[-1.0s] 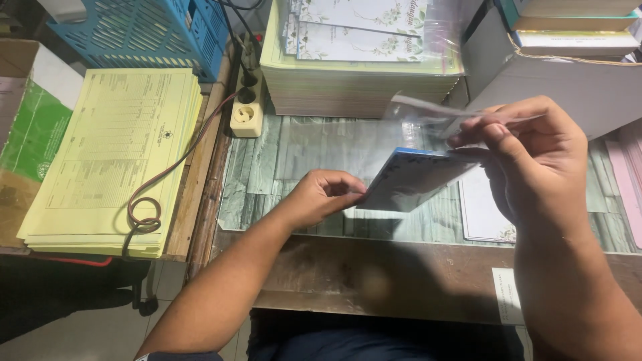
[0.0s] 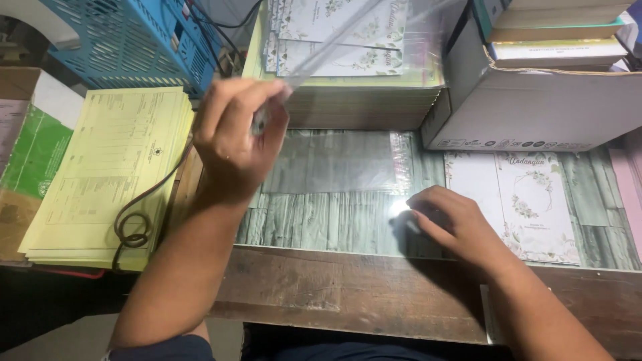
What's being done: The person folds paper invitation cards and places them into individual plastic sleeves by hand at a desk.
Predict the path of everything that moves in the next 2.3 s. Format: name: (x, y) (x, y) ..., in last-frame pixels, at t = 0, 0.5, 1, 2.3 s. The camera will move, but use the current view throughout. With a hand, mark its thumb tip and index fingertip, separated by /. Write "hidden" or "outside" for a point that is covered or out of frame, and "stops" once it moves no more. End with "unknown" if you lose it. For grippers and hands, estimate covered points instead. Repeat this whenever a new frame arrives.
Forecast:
floral invitation card in clear plastic sleeve: (331, 42) (353, 16) (353, 16) hidden
left hand: (283, 89)/(281, 85) (337, 62)/(327, 53) (352, 103)/(341, 64) unknown
right hand: (411, 216)/(407, 204) (416, 222)/(412, 213) (431, 213)/(428, 201) (434, 209)/(435, 195)

